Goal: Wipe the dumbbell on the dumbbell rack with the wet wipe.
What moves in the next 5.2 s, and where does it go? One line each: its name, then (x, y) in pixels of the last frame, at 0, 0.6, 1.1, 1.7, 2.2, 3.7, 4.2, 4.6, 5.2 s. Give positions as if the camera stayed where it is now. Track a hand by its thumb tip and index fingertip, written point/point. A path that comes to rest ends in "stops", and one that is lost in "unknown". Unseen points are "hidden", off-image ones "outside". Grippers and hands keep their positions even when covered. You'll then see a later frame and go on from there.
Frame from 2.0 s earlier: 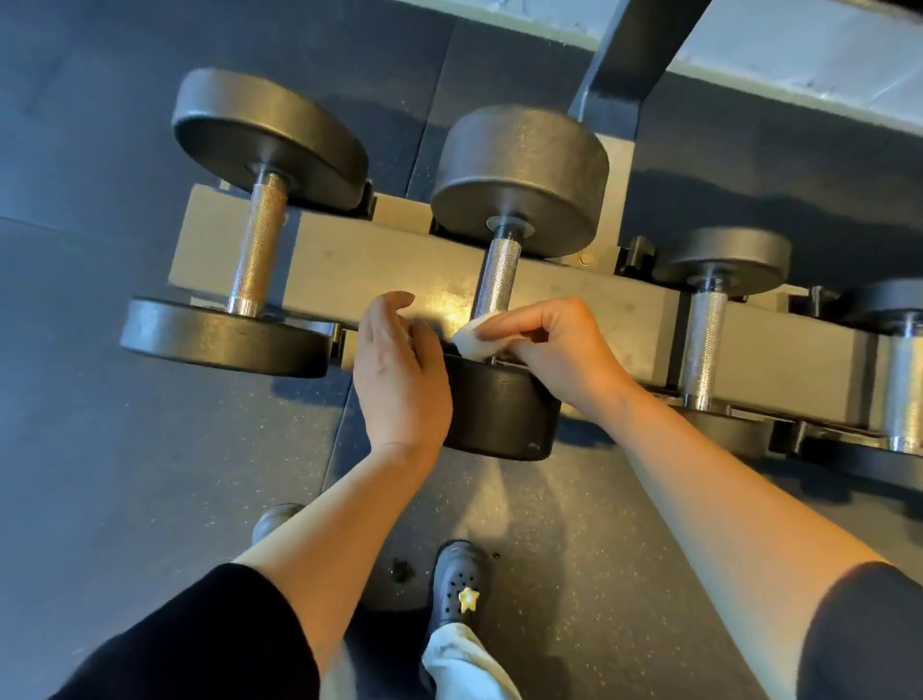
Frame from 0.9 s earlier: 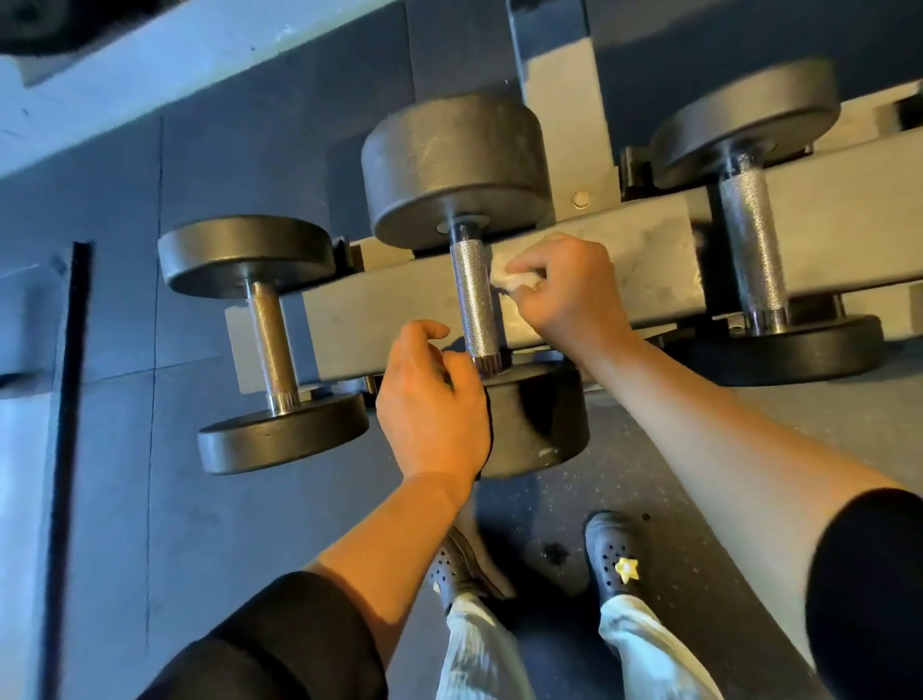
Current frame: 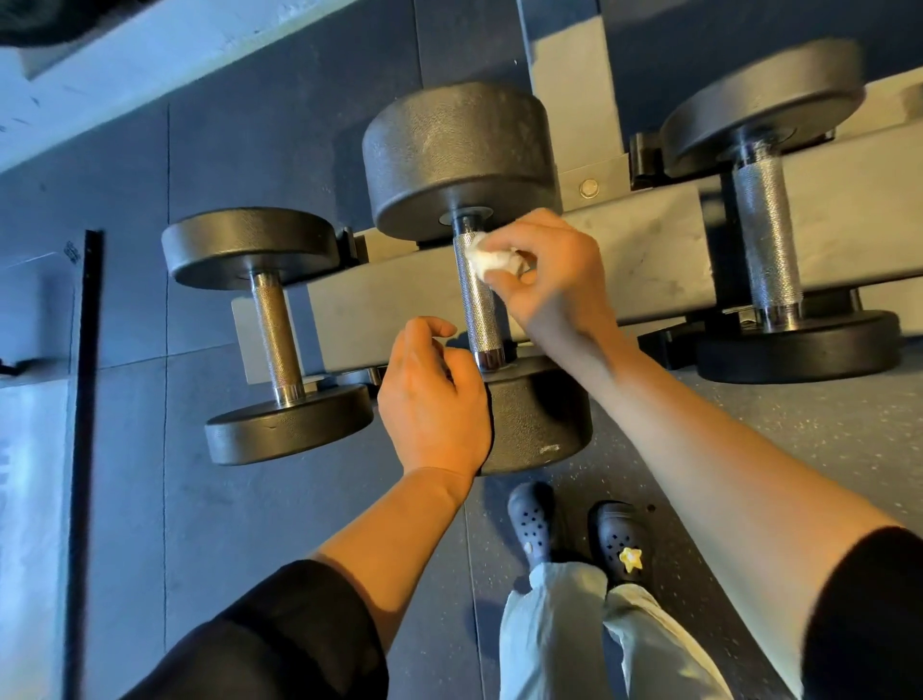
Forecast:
white wet wipe: (493, 260) (568, 304) (729, 187) (718, 223) (730, 296) (802, 196) (838, 221) (796, 184) (835, 216)
crumpled white wipe: hidden hidden (693, 316) (702, 333) (701, 335) hidden hidden hidden hidden
left hand: (441, 348)/(453, 337) (446, 337)/(438, 309) (723, 305)/(696, 258) (745, 313)/(696, 282) (746, 314)/(709, 287) (791, 248)/(743, 222) (772, 265)/(743, 228) (758, 270)/(738, 233) (747, 272)/(740, 235)
right hand: (490, 276)/(481, 252) (570, 311)/(557, 296) (758, 221)/(730, 185) (786, 247)/(735, 240) (767, 294)/(721, 286) (796, 209)/(783, 189) (847, 231)/(829, 205) (793, 190)/(782, 158) (829, 227)/(812, 211)

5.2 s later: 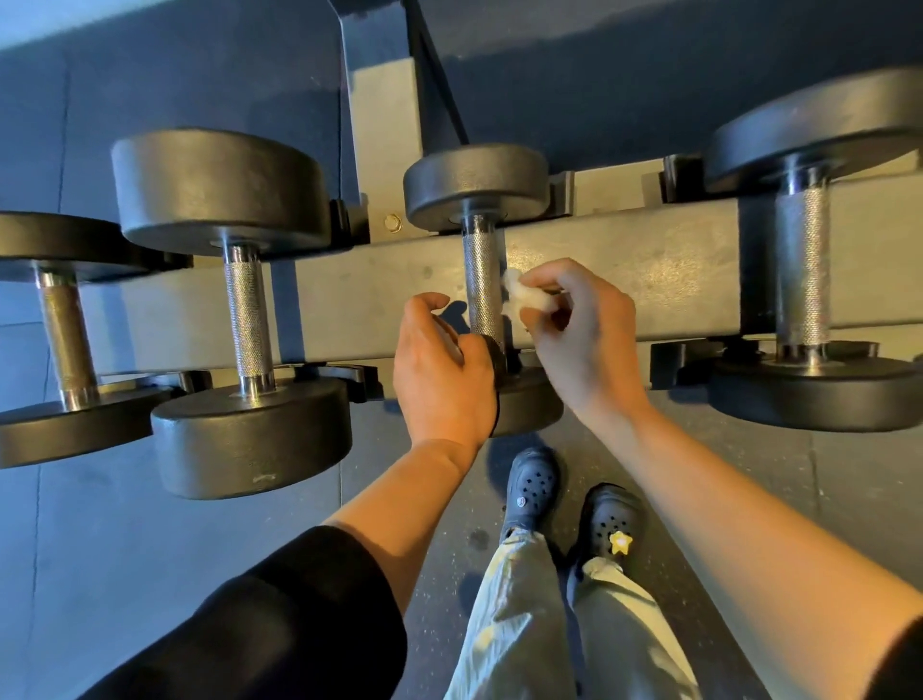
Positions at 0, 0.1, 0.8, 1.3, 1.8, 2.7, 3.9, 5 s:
white wet wipe: (526, 294) (513, 313) (729, 201) (762, 214) (769, 293) (799, 286) (885, 283) (875, 200)
left hand: (463, 333)/(453, 300) (462, 334)/(451, 299) (728, 319)/(701, 284) (766, 343)/(730, 308) (756, 343)/(727, 310) (742, 339)/(729, 315) (776, 298)/(780, 271) (764, 305)/(774, 277)
right hand: (517, 304)/(514, 286) (505, 326)/(504, 307) (791, 234)/(728, 214) (808, 272)/(759, 259) (820, 302)/(763, 279) (848, 285)/(805, 277) (881, 286)/(876, 267) (887, 211)/(877, 195)

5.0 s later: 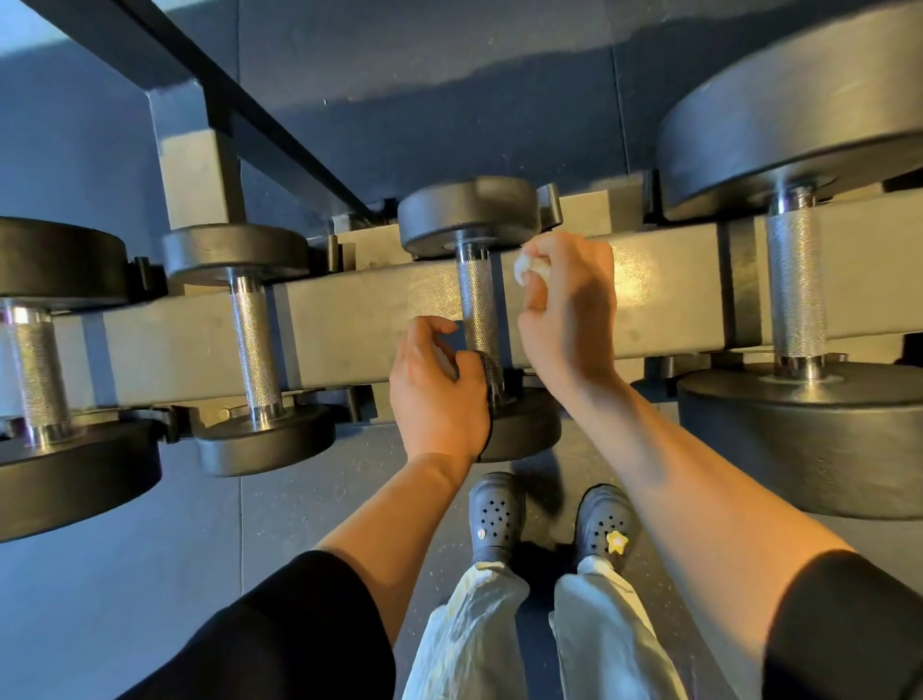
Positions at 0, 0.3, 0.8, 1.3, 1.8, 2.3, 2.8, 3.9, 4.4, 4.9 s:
white wet wipe: (529, 267) (505, 283) (526, 369) (802, 251) (762, 243) (802, 287) (828, 289) (857, 343) (833, 238) (827, 328)
left hand: (457, 353)/(455, 332) (457, 353)/(455, 332) (465, 350)/(462, 338) (728, 338)/(717, 304) (740, 359)/(723, 329) (731, 363)/(720, 333) (718, 372)/(719, 349) (819, 341)/(819, 317) (807, 339)/(794, 301) (819, 334)/(802, 288)
right hand: (541, 276)/(527, 263) (513, 276)/(505, 275) (548, 377)/(530, 373) (819, 258)/(806, 226) (807, 255)/(766, 239) (808, 297)/(781, 258) (827, 302)/(805, 289) (836, 338)/(843, 338) (850, 250)/(819, 245) (833, 361)/(830, 342)

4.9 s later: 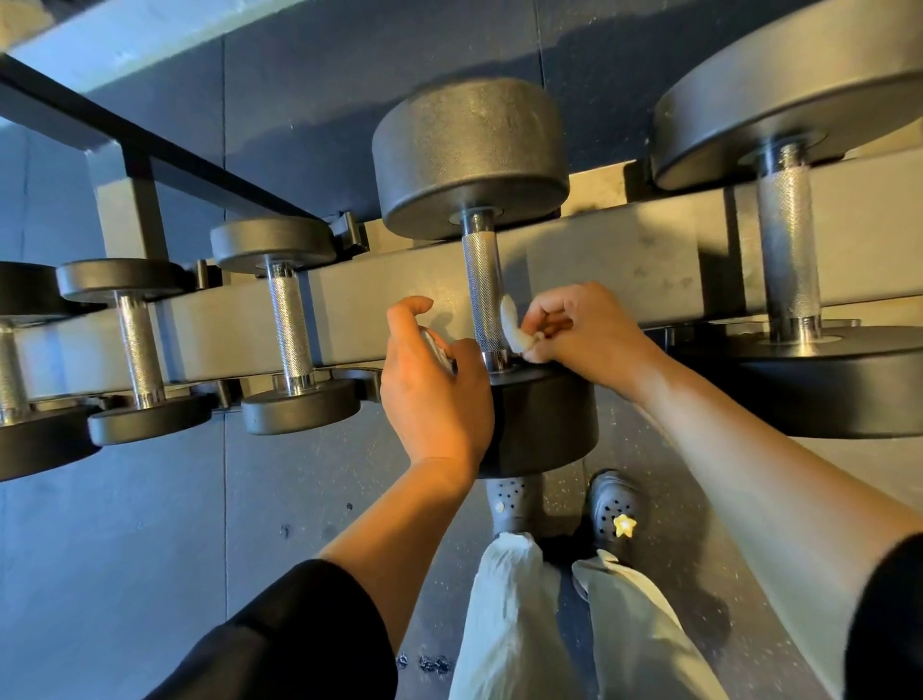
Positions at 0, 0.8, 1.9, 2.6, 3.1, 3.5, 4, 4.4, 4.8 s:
white wet wipe: (516, 329) (656, 248) (749, 246) (751, 212) (792, 313) (784, 192) (816, 189) (841, 187) (825, 256)
crumpled white wipe: (437, 349) (592, 326) (671, 360) (672, 365) (673, 366) (667, 360) (805, 289) (785, 288) (780, 291)
left hand: (453, 336)/(428, 302) (613, 303)/(594, 259) (756, 363)/(690, 300) (757, 367)/(697, 312) (757, 369)/(701, 318) (751, 347)/(697, 311) (865, 250)/(818, 229) (815, 271)/(792, 247) (789, 280)/(808, 255)
right hand: (524, 357)/(517, 341) (652, 260)/(652, 238) (786, 278)/(753, 279) (773, 214)/(744, 165) (824, 314)/(803, 306) (796, 204)/(798, 182) (836, 295)/(842, 296) (852, 201)/(838, 160) (837, 250)/(826, 252)

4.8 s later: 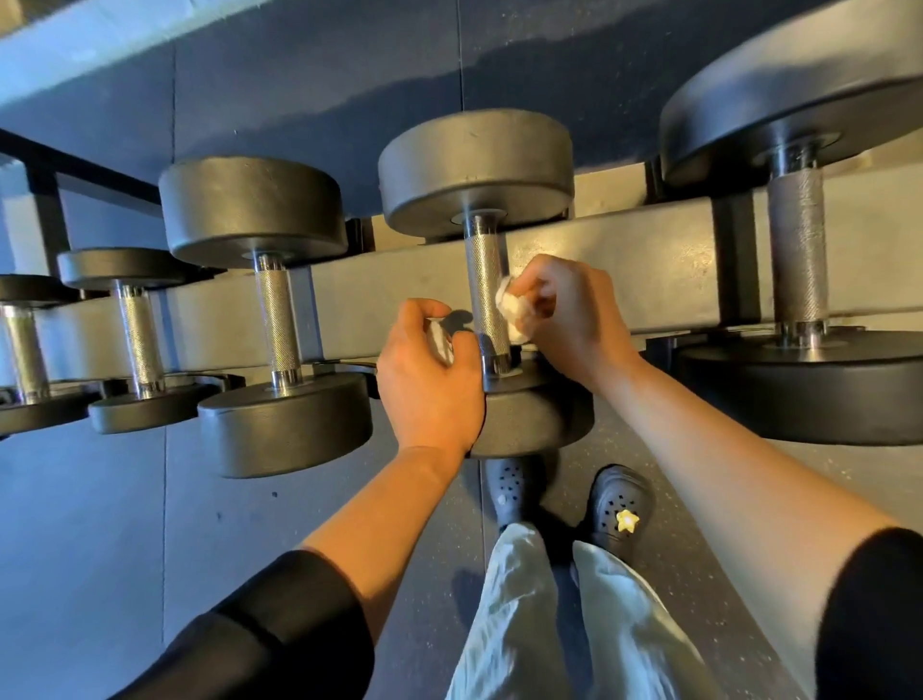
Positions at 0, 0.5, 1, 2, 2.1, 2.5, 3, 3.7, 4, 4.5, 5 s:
white wet wipe: (512, 307) (491, 321) (573, 304) (739, 209) (742, 213) (760, 252) (766, 333) (809, 286) (840, 289) (844, 224) (882, 273)
crumpled white wipe: (440, 341) (441, 342) (511, 343) (676, 321) (680, 327) (685, 341) (689, 347) (687, 352) (679, 348) (732, 326) (791, 301)
left hand: (456, 331)/(454, 313) (458, 330)/(456, 315) (532, 316)/(516, 295) (744, 325)/(678, 251) (749, 336)/(689, 254) (751, 359)/(702, 263) (747, 369)/(708, 274) (746, 369)/(710, 280) (745, 364)/(719, 283) (812, 290)/(789, 260) (821, 281)/(798, 260)
right hand: (520, 303)/(514, 304) (502, 330)/(499, 324) (593, 317)/(585, 301) (795, 209)/(756, 201) (793, 214)/(760, 209) (815, 267)/(755, 258) (801, 321)/(753, 320) (837, 300)/(797, 287) (881, 297)/(829, 291) (845, 229)/(832, 221) (883, 277)/(876, 252)

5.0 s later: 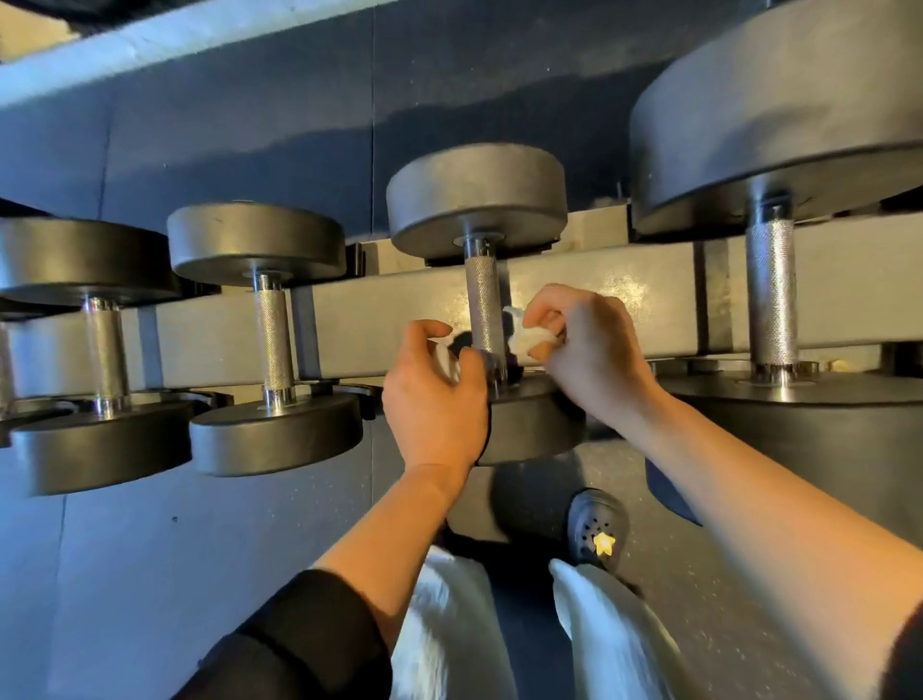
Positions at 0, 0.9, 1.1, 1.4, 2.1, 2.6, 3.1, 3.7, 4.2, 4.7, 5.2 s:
white wet wipe: (528, 336) (520, 348) (494, 319) (518, 329) (701, 254) (739, 358) (757, 226) (789, 320) (800, 308) (846, 310) (806, 254)
crumpled white wipe: (444, 357) (439, 362) (441, 363) (446, 363) (671, 371) (666, 383) (710, 364) (727, 368) (715, 371) (802, 348) (793, 351)
left hand: (464, 343)/(450, 326) (458, 351)/(453, 337) (462, 350)/(453, 336) (466, 346)/(454, 332) (698, 353)/(674, 319) (681, 364)/(661, 332) (730, 342)/(709, 316) (747, 346)/(729, 320) (731, 349)/(719, 317) (835, 315)/(799, 294) (833, 332)/(784, 309)
right hand: (530, 339)/(522, 321) (529, 344)/(523, 334) (489, 327)/(491, 313) (521, 334)/(514, 329) (764, 268)/(701, 253) (770, 361)/(732, 366) (798, 231)/(753, 219) (804, 327)/(781, 315) (795, 320)/(789, 305) (839, 313)/(837, 314) (801, 265)/(799, 254)

